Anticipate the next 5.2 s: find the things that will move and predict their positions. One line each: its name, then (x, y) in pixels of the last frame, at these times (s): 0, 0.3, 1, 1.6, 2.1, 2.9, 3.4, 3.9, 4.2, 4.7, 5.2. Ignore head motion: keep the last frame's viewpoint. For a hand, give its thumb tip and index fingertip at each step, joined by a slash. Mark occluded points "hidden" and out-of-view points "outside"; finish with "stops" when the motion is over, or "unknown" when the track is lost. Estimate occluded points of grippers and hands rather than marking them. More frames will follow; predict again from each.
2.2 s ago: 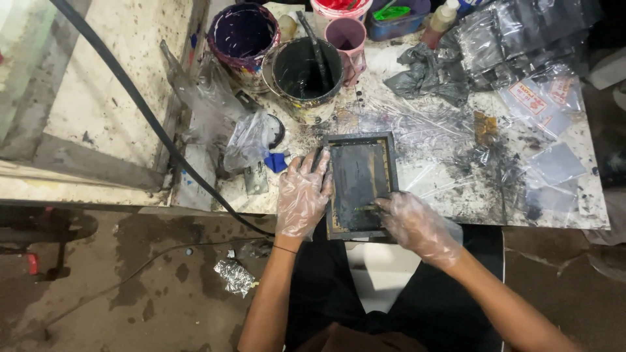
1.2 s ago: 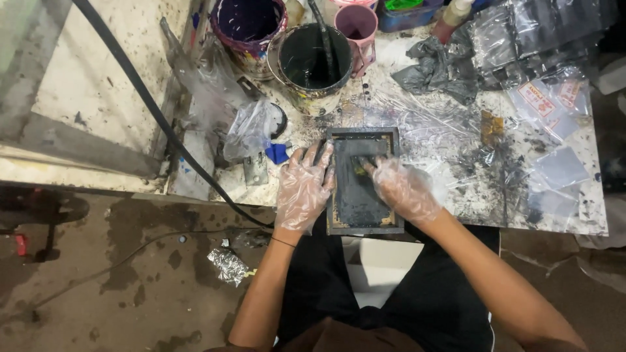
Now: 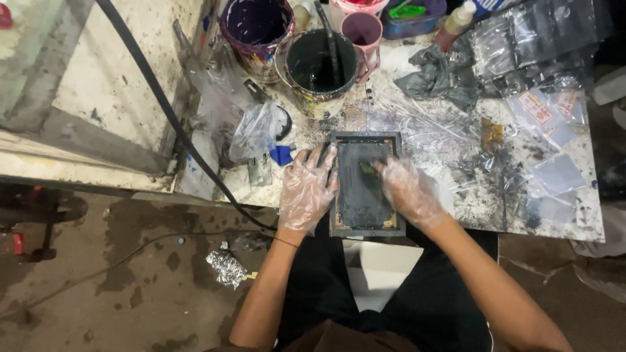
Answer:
small ink-stained squeegee: (371, 168) (369, 201) (369, 176) (370, 168) (366, 204) (365, 193) (374, 152) (365, 142) stops
left hand: (314, 171)/(320, 149) (327, 176)/(330, 151) (333, 177)/(335, 150) (334, 178)/(334, 152) (334, 179)/(335, 154) (336, 179)/(336, 151) (336, 180)/(335, 153) (334, 180)/(334, 153) (334, 178)/(330, 146) (317, 175)/(314, 146) (320, 175)/(316, 148)
right hand: (402, 158)/(388, 156) (388, 220)/(377, 197) (389, 191)/(379, 174) (381, 186)/(377, 172) (388, 217)/(374, 206) (386, 200)/(385, 190) (386, 164)/(372, 147) (389, 164)/(379, 138) (381, 239)/(368, 240) (380, 244)/(369, 227) (385, 244)/(371, 227)

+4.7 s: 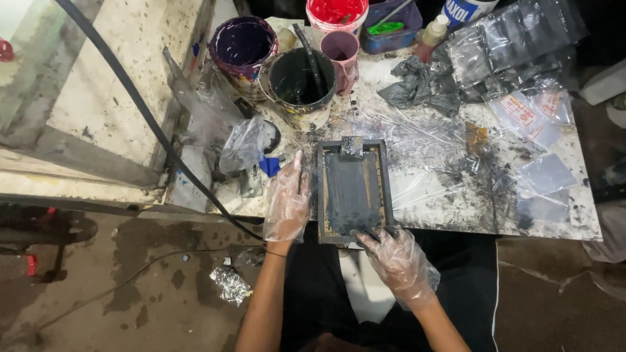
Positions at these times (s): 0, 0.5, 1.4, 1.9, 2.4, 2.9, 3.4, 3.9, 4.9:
small dark screen-printing frame: (354, 192) (355, 190) (423, 169) (391, 193) stops
small ink-stained squeegee: (352, 148) (352, 148) (416, 130) (389, 148) (392, 149) (392, 149) (392, 149) (390, 146) (389, 187)
left hand: (302, 181)/(298, 153) (305, 181)/(300, 155) (309, 181)/(305, 156) (310, 186)/(304, 157) (313, 190)/(305, 160) (307, 192)/(297, 163) (312, 184)/(302, 157) (337, 178)/(340, 156) (364, 176)/(364, 145)
right hand: (371, 249)/(358, 231) (374, 248)/(360, 231) (441, 230)/(439, 225) (407, 257)/(399, 241) (409, 241)/(405, 255) (405, 239)/(407, 258) (409, 242)/(414, 237) (400, 164)/(396, 137) (405, 188)/(396, 177)

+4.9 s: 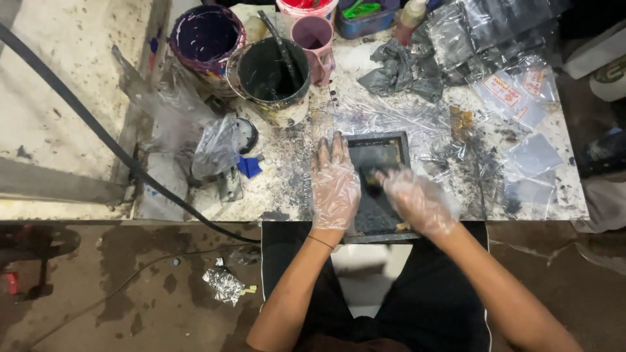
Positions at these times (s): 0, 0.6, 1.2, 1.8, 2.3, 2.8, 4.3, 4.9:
small ink-stained squeegee: (373, 180) (374, 157) (387, 216) (376, 193) (380, 164) (379, 210) (374, 153) (386, 208)
right hand: (389, 179)/(380, 169) (393, 166)/(381, 154) (401, 213)/(392, 202) (394, 206)/(383, 196) (394, 175)/(381, 163) (404, 220)/(391, 209) (385, 173)/(374, 160) (405, 221)/(393, 208)

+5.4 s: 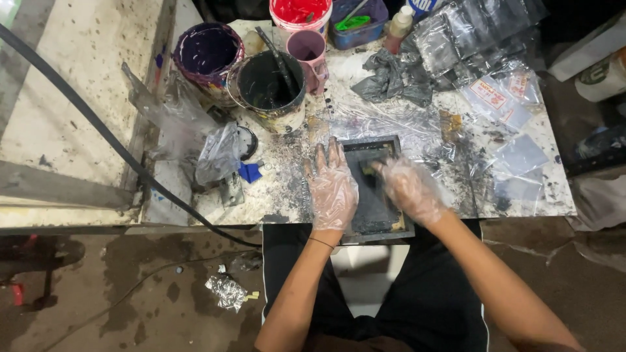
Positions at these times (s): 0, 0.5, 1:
small ink-stained squeegee: (370, 168) (385, 204) (364, 145)
right hand: (384, 186)/(373, 174) (399, 211)/(388, 196) (382, 155)/(375, 123)

